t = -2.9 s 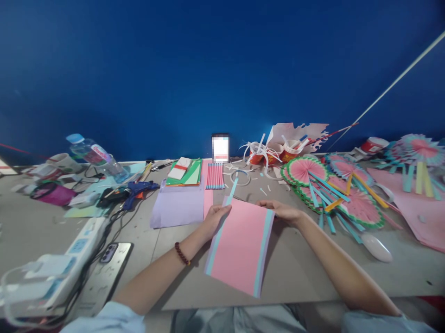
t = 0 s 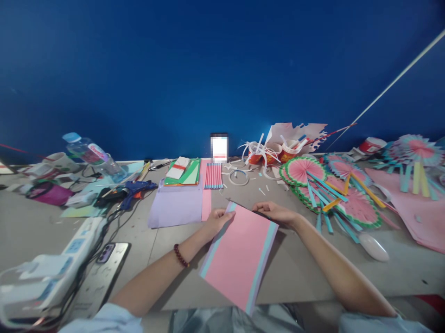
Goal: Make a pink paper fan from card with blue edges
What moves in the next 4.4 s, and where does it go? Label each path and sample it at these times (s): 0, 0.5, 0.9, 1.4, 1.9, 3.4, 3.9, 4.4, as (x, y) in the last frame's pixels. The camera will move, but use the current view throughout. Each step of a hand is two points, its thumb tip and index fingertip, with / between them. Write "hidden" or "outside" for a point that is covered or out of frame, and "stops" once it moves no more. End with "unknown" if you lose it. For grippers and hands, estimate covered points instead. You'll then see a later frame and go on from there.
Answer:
pink card with blue edges: (240, 253) (239, 253) (238, 253) (239, 251) (238, 252) (239, 251) (247, 225) (246, 225)
black scissors: (254, 210) (254, 210) (255, 211) (256, 211) (255, 210) (258, 200) (267, 194) (268, 194)
left hand: (237, 211)/(224, 222) (236, 211)/(223, 222) (236, 211)/(224, 222) (236, 211)/(225, 223) (236, 211)/(223, 222) (236, 211)/(230, 222) (227, 201)/(231, 204) (225, 200)/(232, 204)
right hand: (255, 213)/(253, 217) (256, 214)/(253, 216) (257, 214)/(254, 216) (255, 213)/(252, 217) (254, 214)/(253, 218) (253, 200)/(256, 202) (265, 195)/(267, 196) (266, 196)/(269, 196)

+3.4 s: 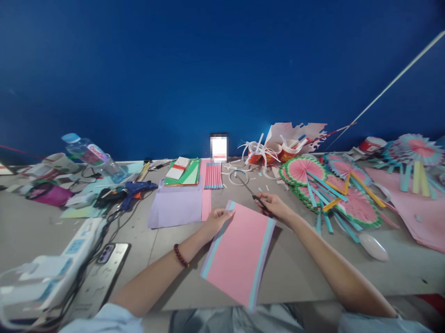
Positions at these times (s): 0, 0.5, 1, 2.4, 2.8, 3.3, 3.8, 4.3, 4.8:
pink card with blue edges: (238, 251) (247, 225) (245, 225) (215, 212) (228, 229) (239, 222) (240, 218) (239, 179) (231, 200)
black scissors: (258, 200) (267, 194) stops
light blue paper strip offcut: hidden hidden hidden (230, 212) (242, 196) (255, 180) stops
left hand: (235, 211)/(230, 222) (226, 201)/(230, 204) (224, 200)/(231, 204) (214, 190)/(218, 201) (220, 197)/(224, 199) (221, 198)/(223, 203) (226, 196)/(221, 205) (218, 180)/(222, 174) (221, 222)/(225, 213)
right hand: (253, 200)/(256, 202) (264, 195)/(267, 196) (266, 195)/(269, 196) (227, 260)/(216, 243) (247, 206)/(241, 194) (259, 183)/(258, 186) (253, 187)/(257, 191) (271, 175)/(263, 171) (257, 216)/(249, 213)

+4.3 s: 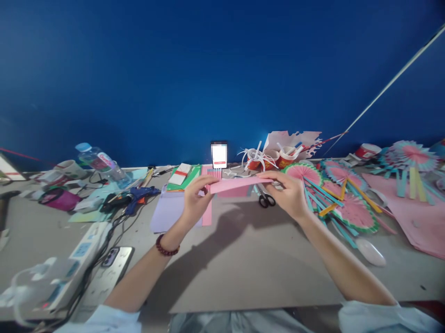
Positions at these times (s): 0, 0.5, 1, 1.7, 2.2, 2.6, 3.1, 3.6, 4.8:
pink card with blue edges: (236, 185) (230, 205) (231, 205) (230, 201) (230, 199) stops
left hand: (217, 186)/(220, 181) (220, 226)/(224, 218) (226, 234)/(225, 231) (222, 224)/(225, 224) (238, 229)/(238, 226) (250, 218)/(250, 221) (249, 220)/(251, 222) (250, 222)/(253, 220) (251, 215)/(252, 220)
right hand: (265, 182)/(258, 178) (255, 221)/(248, 217) (254, 225)/(249, 220) (252, 218)/(251, 220) (252, 216)/(252, 221) (253, 217)/(251, 218) (256, 215)/(253, 218) (262, 220)/(249, 211) (262, 225)/(251, 219)

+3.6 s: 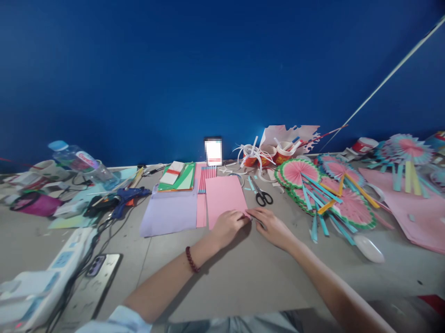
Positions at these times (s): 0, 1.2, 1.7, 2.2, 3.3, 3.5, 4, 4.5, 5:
left hand: (247, 224)/(250, 221) (247, 216)/(249, 221) (247, 218)/(244, 217) (246, 217)/(244, 216) (242, 218)/(243, 215) (242, 217)/(243, 215) (238, 221)/(236, 221) (232, 219)/(235, 216) (236, 224)/(229, 217)
right hand: (259, 221)/(245, 212) (259, 226)/(248, 220) (258, 230)/(247, 220) unknown

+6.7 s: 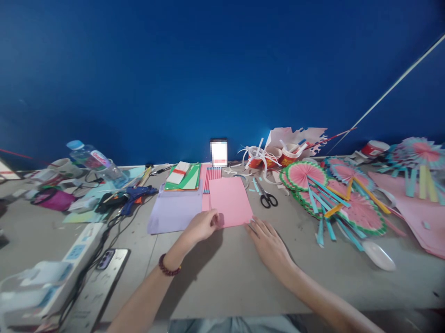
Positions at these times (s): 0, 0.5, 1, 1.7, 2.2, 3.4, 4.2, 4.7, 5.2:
left hand: (218, 227)/(217, 225) (219, 227)/(217, 228) (217, 225)/(216, 223) (213, 223)/(216, 223) (216, 225)/(221, 225) (243, 255)/(242, 228) (239, 251)/(242, 228) (237, 250)/(235, 230) (227, 237)/(231, 228)

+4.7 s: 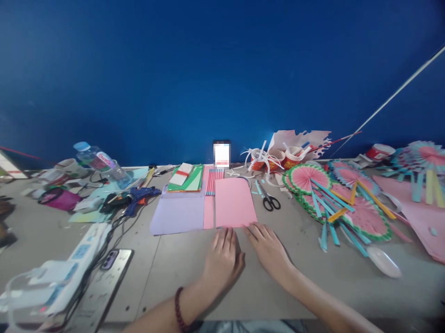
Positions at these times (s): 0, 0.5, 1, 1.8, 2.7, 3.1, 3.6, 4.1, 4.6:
left hand: (240, 253)/(238, 233) (230, 240)/(234, 231) (221, 223)/(220, 227) (219, 222)/(217, 216) (235, 245)/(232, 227) (238, 250)/(236, 227) (239, 251)/(241, 228) stops
right hand: (257, 239)/(244, 228) (258, 238)/(244, 228) (259, 238)/(245, 228) (260, 238)/(245, 228) (259, 239)/(243, 228) (259, 230)/(250, 221) (255, 222)/(254, 226) stops

